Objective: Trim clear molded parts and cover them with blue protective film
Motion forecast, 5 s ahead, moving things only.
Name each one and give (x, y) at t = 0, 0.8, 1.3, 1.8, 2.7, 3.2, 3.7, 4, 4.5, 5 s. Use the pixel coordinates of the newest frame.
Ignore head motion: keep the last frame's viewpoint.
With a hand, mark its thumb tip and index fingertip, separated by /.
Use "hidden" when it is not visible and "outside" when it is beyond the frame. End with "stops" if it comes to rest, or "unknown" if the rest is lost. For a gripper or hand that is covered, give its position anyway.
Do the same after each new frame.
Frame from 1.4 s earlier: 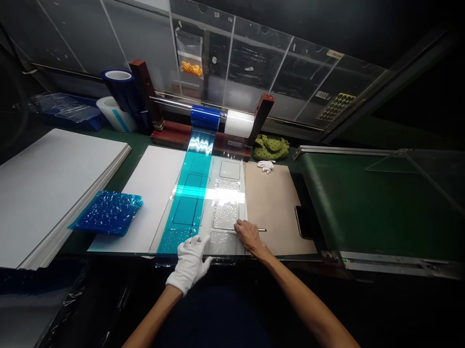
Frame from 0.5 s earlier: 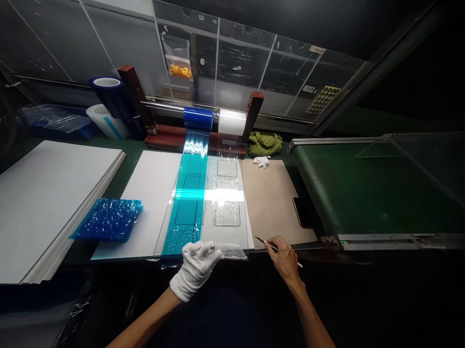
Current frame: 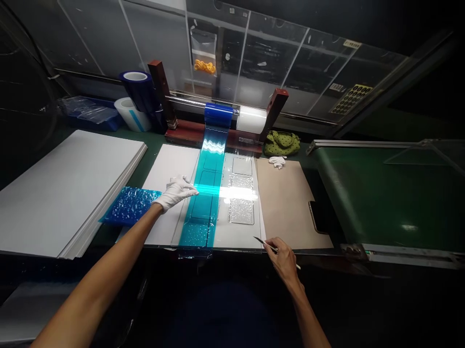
white-handled craft knife: (278, 252) (265, 211) (245, 192) (278, 218) (274, 223) (277, 227) (256, 221) (222, 222) (214, 221) (240, 224)
clear molded plastic plate: (241, 212) (241, 212) (241, 212) (241, 212) (228, 203) (210, 172) (209, 180) stops
left hand: (199, 191)/(195, 192) (225, 201)/(223, 197) unknown
right hand: (267, 243)/(265, 246) (255, 206)/(254, 209) (237, 190)/(238, 196) (269, 214)/(268, 215) (270, 221)/(269, 226) (274, 224)/(273, 230) (256, 222)/(250, 217) (217, 221)/(205, 218) (207, 219)/(199, 219) (242, 225)/(232, 219)

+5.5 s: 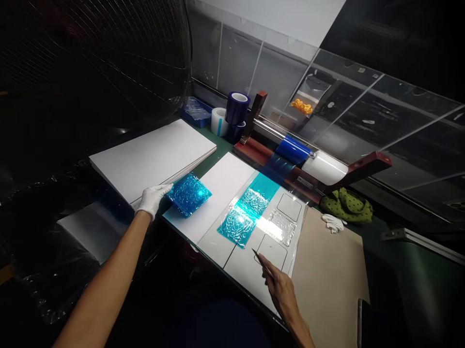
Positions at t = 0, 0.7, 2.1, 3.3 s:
white-handled craft knife: (264, 265) (248, 215) (258, 256) (285, 270)
clear molded plastic plate: (237, 227) (237, 227) (237, 226) (193, 194)
left hand: (177, 185)/(174, 185) (232, 229)/(229, 216) (231, 229)/(232, 234) (202, 221)/(190, 235)
right hand: (268, 271)/(260, 254) (249, 214)/(240, 207) (258, 258)/(251, 247) (285, 271)/(281, 269)

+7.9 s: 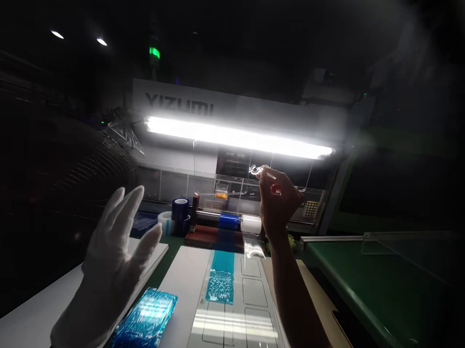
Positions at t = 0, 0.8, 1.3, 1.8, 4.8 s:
clear molded plastic plate: hidden (185, 220) (167, 194) (190, 178) (178, 212)
clear molded plastic plate: (290, 166) (267, 176) (243, 192) (280, 179) (245, 200)
clear plastic sprue: (256, 171) (237, 199) (217, 203) (239, 181) (204, 213)
left hand: (160, 235)/(143, 195) (111, 185)/(151, 204) (118, 170)/(151, 155) (163, 183)/(147, 122) (192, 234)/(168, 182)
right hand: (265, 175)/(261, 173) (244, 202)/(241, 198) (227, 210)/(221, 207) (249, 189)/(242, 187) (318, 241)/(276, 199)

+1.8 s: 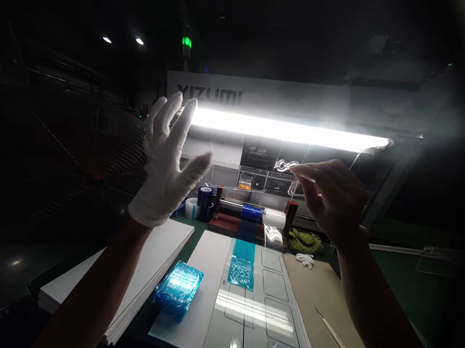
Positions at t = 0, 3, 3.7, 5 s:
clear molded plastic plate: (231, 162) (221, 194) (215, 258) (243, 306)
clear molded plastic plate: (327, 169) (291, 191) (265, 268) (284, 313)
clear plastic sprue: (284, 167) (245, 198) (236, 261) (259, 297)
left hand: (221, 160)/(201, 100) (228, 218)/(210, 165) (212, 285)/(221, 225) (250, 342)/(246, 273)
right hand: (295, 177)/(287, 174) (395, 243)/(327, 190) (266, 320)/(270, 239) outside/(279, 277)

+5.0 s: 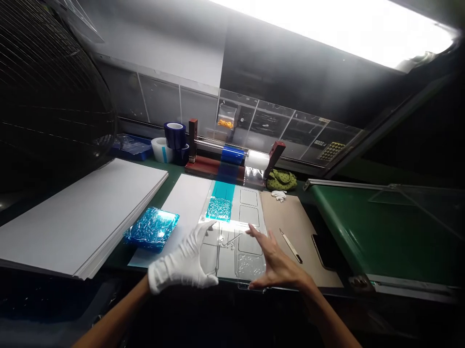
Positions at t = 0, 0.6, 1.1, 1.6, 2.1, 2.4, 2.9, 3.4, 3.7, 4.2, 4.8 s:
white-handled craft knife: hidden hidden hidden (320, 204) (262, 335) outside outside (293, 277) (301, 264) (297, 264) (297, 264)
clear molded plastic plate: (210, 251) (234, 263) (228, 263) (237, 267) (230, 341) outside outside (215, 285) (216, 284) (242, 280) (249, 240)
clear molded plastic plate: (252, 255) (303, 248) (278, 212) stops
clear plastic sprue: (228, 242) (276, 235) hidden hidden hidden hidden hidden hidden hidden hidden hidden
left hand: (215, 279)/(216, 221) (245, 282)/(244, 230) (229, 259)/(241, 248) (268, 279)/(243, 238) outside/(247, 278) outside/(246, 303) outside/(265, 313) (232, 329)/(223, 251) (206, 259)/(243, 278) (230, 247)/(262, 258) (213, 267)/(235, 273)
right hand: (249, 288)/(251, 224) (306, 272)/(283, 225) (273, 218)/(278, 203) (287, 235)/(281, 239) outside outside outside (283, 280)/(281, 272) (290, 256)/(288, 244) (242, 310)/(247, 249) (256, 249)/(258, 224)

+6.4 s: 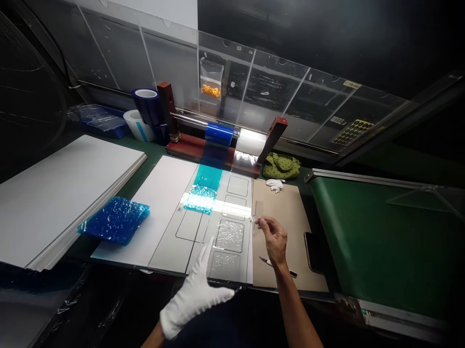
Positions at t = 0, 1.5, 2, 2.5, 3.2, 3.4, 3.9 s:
white-handled craft knife: (278, 268) (278, 268) (278, 268) (278, 268) (281, 267) (280, 257) (274, 301)
clear molded plastic plate: (237, 238) (158, 300) (166, 313) (171, 285) (190, 268) (208, 267) (246, 293)
clear plastic sprue: (257, 221) (174, 294) (221, 294) hidden hidden hidden hidden
left hand: (224, 293)/(214, 242) (159, 337)/(175, 280) (160, 345)/(176, 274) (170, 266)/(188, 252) (182, 250)/(213, 247) (214, 286)/(221, 241) (252, 338)/(264, 256)
right hand: (262, 221)/(258, 221) (169, 288)/(170, 300) (226, 291)/(221, 289) unknown

